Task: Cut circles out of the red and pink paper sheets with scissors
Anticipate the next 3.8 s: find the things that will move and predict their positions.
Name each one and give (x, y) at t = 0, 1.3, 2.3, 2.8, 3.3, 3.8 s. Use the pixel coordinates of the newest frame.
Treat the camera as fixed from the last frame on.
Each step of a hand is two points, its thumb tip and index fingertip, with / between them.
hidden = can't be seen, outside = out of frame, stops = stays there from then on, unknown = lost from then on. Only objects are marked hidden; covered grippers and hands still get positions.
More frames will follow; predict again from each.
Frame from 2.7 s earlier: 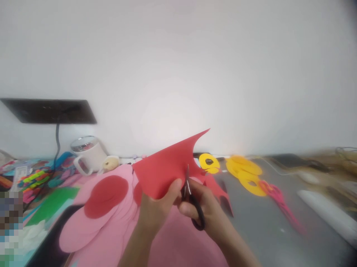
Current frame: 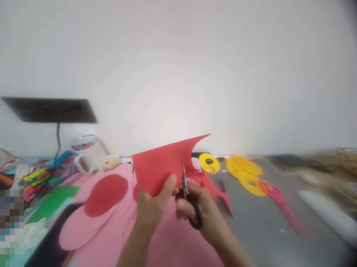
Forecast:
left hand: (175, 174)/(174, 192) (174, 180)/(171, 195) (176, 180)/(173, 192) (177, 182)/(175, 193) (176, 182)/(177, 198) (176, 178)/(177, 200)
right hand: (173, 204)/(175, 199) (171, 208)/(175, 198) (167, 208)/(176, 198) (168, 206)/(178, 199) (169, 205)/(179, 202) (171, 205)/(177, 200)

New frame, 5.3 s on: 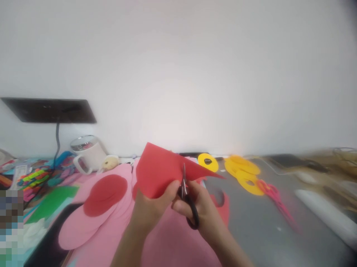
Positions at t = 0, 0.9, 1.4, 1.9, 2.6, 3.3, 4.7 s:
left hand: (173, 180)/(170, 192) (174, 181)/(173, 190) (174, 183)/(175, 193) (174, 183)/(172, 192) (171, 181)/(168, 189) (174, 181)/(166, 195) (173, 182)/(163, 194)
right hand: (166, 208)/(178, 197) (166, 208)/(177, 199) (166, 209)/(181, 201) (171, 207)/(179, 204) (174, 208)/(178, 201) (169, 203)/(178, 197) (170, 203)/(179, 200)

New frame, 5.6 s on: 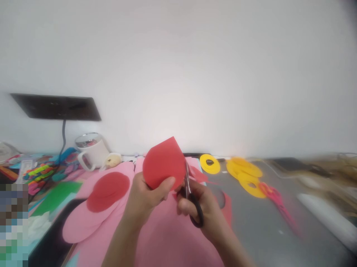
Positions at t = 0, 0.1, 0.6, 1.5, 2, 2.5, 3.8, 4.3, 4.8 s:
left hand: (174, 179)/(161, 195) (173, 179)/(160, 195) (170, 176)/(158, 195) (176, 178)/(163, 196) (173, 176)/(161, 195) (171, 172)/(155, 190) (179, 178)/(172, 189) (178, 176)/(171, 189) (176, 175)/(166, 192)
right hand: (172, 204)/(177, 196) (174, 205)/(177, 197) (176, 205)/(176, 197) (172, 199)/(184, 199) (173, 203)/(181, 197) (174, 199)/(176, 193) (172, 198)/(179, 194) (173, 201)/(181, 198) (174, 202)/(180, 198)

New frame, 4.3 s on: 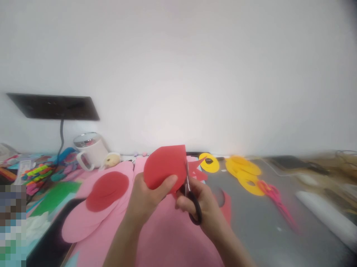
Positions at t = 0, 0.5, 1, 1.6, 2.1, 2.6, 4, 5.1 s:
left hand: (176, 175)/(169, 188) (174, 174)/(165, 191) (171, 173)/(159, 193) (175, 174)/(174, 194) (178, 177)/(176, 200) (175, 176)/(172, 196) (174, 176)/(166, 197) (174, 177)/(164, 200)

